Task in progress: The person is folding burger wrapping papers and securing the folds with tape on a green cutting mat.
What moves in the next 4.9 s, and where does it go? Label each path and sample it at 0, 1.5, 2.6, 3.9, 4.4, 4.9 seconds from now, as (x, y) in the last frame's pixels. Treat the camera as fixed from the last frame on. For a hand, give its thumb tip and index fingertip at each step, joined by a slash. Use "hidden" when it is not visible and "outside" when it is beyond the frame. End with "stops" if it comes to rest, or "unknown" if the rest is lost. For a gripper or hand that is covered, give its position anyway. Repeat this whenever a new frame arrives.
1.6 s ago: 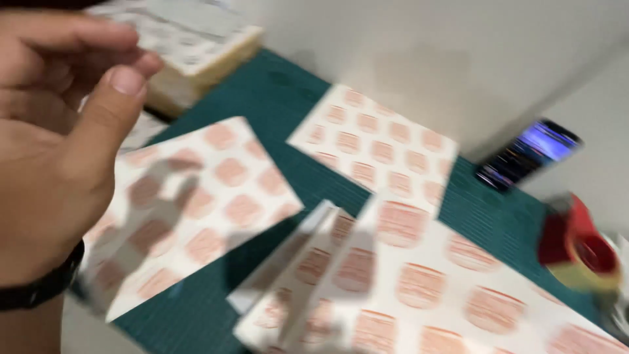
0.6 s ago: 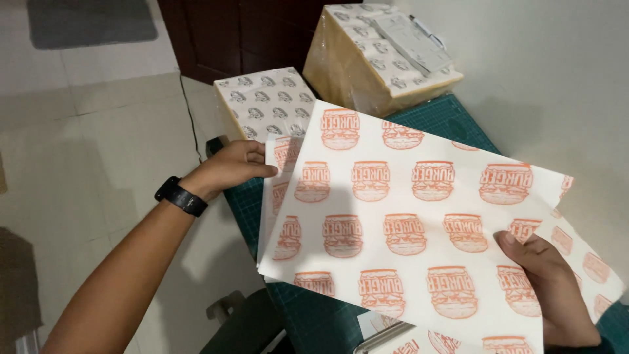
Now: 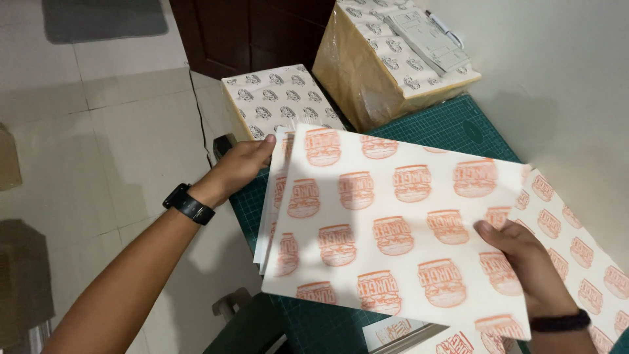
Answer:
bundle of orange burger-print papers: (398, 221) (474, 178) (460, 178) (461, 179) (495, 172) (475, 175)
right hand: (476, 227)/(461, 229) (547, 211)/(555, 198) (536, 205)/(566, 179) (535, 220)/(543, 188) (552, 216)/(580, 205) (525, 217)/(557, 205)

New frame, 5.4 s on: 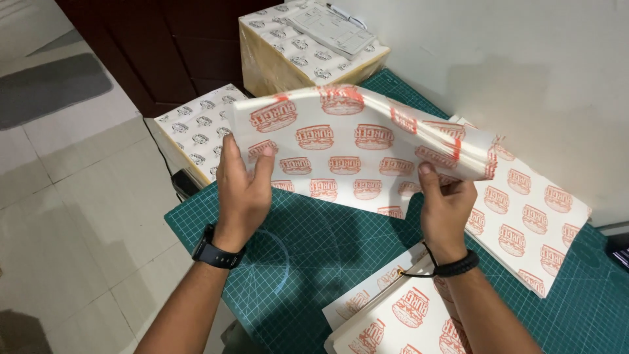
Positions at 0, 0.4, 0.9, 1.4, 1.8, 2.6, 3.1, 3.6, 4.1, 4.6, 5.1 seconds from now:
bundle of orange burger-print papers: (359, 148) (367, 134) (348, 138) (345, 141) (346, 142) (349, 136) (356, 145) (356, 151) (360, 145) stops
left hand: (270, 149)/(262, 137) (256, 155)/(249, 150) (266, 168)/(247, 155) (261, 169)/(245, 160) (260, 170)/(244, 161) (258, 167)/(233, 156) (268, 173)/(249, 161) (262, 163)/(247, 148) (261, 158)/(257, 151) (261, 167)/(246, 160) (263, 167)/(244, 158)
right hand: (419, 167)/(435, 149) (420, 170)/(437, 155) (412, 172)/(425, 155) (409, 178)/(420, 167) (404, 176)/(424, 153) (410, 177)/(427, 163) (416, 175)/(439, 154) (420, 176)/(447, 151) (418, 175)/(440, 158) (417, 179)/(440, 160) (412, 177)/(430, 164)

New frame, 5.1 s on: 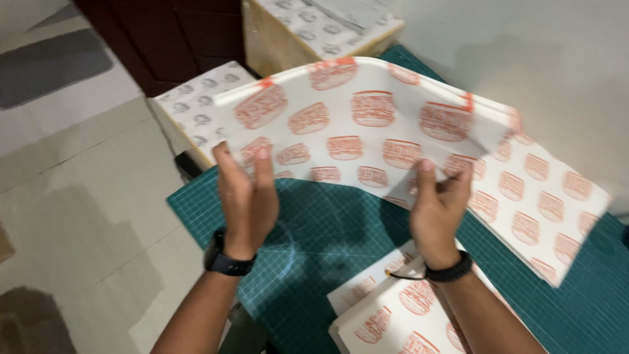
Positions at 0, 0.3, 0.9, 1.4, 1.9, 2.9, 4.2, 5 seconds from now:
bundle of orange burger-print papers: (364, 126) (335, 119) (543, 99) (520, 160) (503, 172) (510, 176) (509, 171) (520, 169)
left hand: (263, 149)/(243, 140) (249, 147)/(213, 127) (441, 27)/outside (475, 118)/(462, 112) (462, 117)/(449, 101) (416, 172)/(442, 121) (421, 168)/(428, 154) (419, 169)/(442, 129)
right hand: (421, 161)/(441, 147) (432, 166)/(440, 160) outside (587, 193)/(591, 190) (560, 205)/(566, 206) (562, 211)/(567, 207) (563, 207)/(568, 203) (496, 239)/(525, 219)

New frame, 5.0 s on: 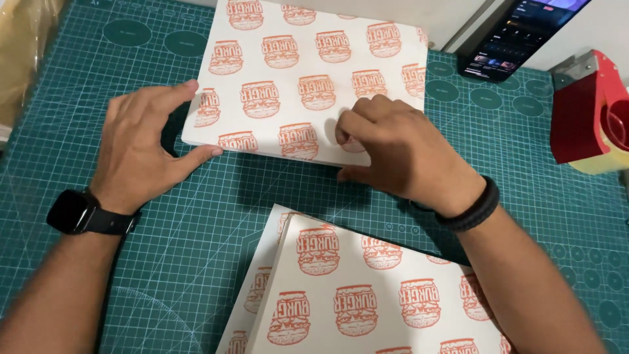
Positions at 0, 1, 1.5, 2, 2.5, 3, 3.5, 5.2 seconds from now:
thick stack of orange burger-print papers: (374, 305) (374, 305) (374, 305) (374, 305) (374, 305) (374, 305) (374, 305) (395, 339)
left hand: (217, 154)/(195, 89) (216, 152)/(202, 105) (214, 147)/(205, 110) (211, 145)/(206, 115) (207, 145)/(201, 114) (212, 146)/(204, 109) (219, 144)/(216, 137) outside/(334, 337)
right hand: (344, 177)/(351, 144) (351, 172)/(353, 145) (348, 171)/(350, 144) (346, 165)/(350, 145) (351, 154)/(353, 143) (333, 148)/(353, 148) (337, 143)/(345, 143) outside

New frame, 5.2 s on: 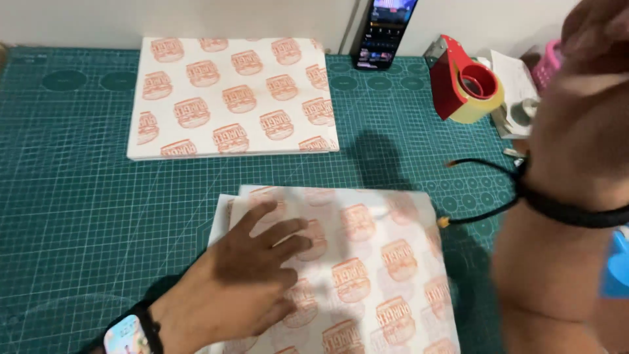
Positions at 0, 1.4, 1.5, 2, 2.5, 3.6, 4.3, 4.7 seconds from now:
thick stack of orange burger-print papers: (339, 280) (340, 277) (340, 277) (339, 277) (340, 279) (333, 268) (329, 267) (327, 271)
left hand: (291, 306)/(284, 286) (293, 286)/(303, 288) (295, 287)/(303, 288) (290, 290)/(299, 291) (357, 278)/(372, 259) (393, 272)/(403, 235) (397, 261)/(383, 204) (370, 233)/(365, 200)
right hand: (610, 56)/(578, 59) (438, 212)/(423, 208) (435, 215)/(425, 209) (421, 263)/(420, 255) (420, 267)/(418, 262) (419, 273)/(419, 244) (422, 262)/(427, 243) (432, 237)/(435, 233)

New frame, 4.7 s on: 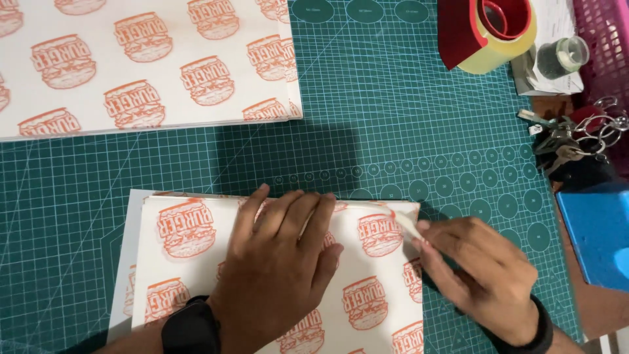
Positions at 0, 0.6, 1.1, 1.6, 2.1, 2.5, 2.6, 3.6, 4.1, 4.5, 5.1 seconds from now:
left hand: (337, 244)/(333, 198) (337, 243)/(342, 229) (335, 242)/(336, 231) (340, 238)/(335, 221) (334, 242)/(334, 224) (337, 245)/(334, 232) (338, 246)/(334, 232) (339, 246)/(334, 238) (339, 250)/(333, 239) (334, 249)/(338, 230) (358, 280)/(382, 245)
right hand: (419, 247)/(423, 240) (418, 257)/(418, 236) (418, 275)/(414, 252) (403, 290)/(409, 278) (422, 294)/(417, 267) (425, 271)/(424, 248) (424, 267)/(424, 246) (421, 232)/(418, 213) (443, 240)/(425, 225) (435, 282)/(414, 267) (412, 293)/(406, 276)

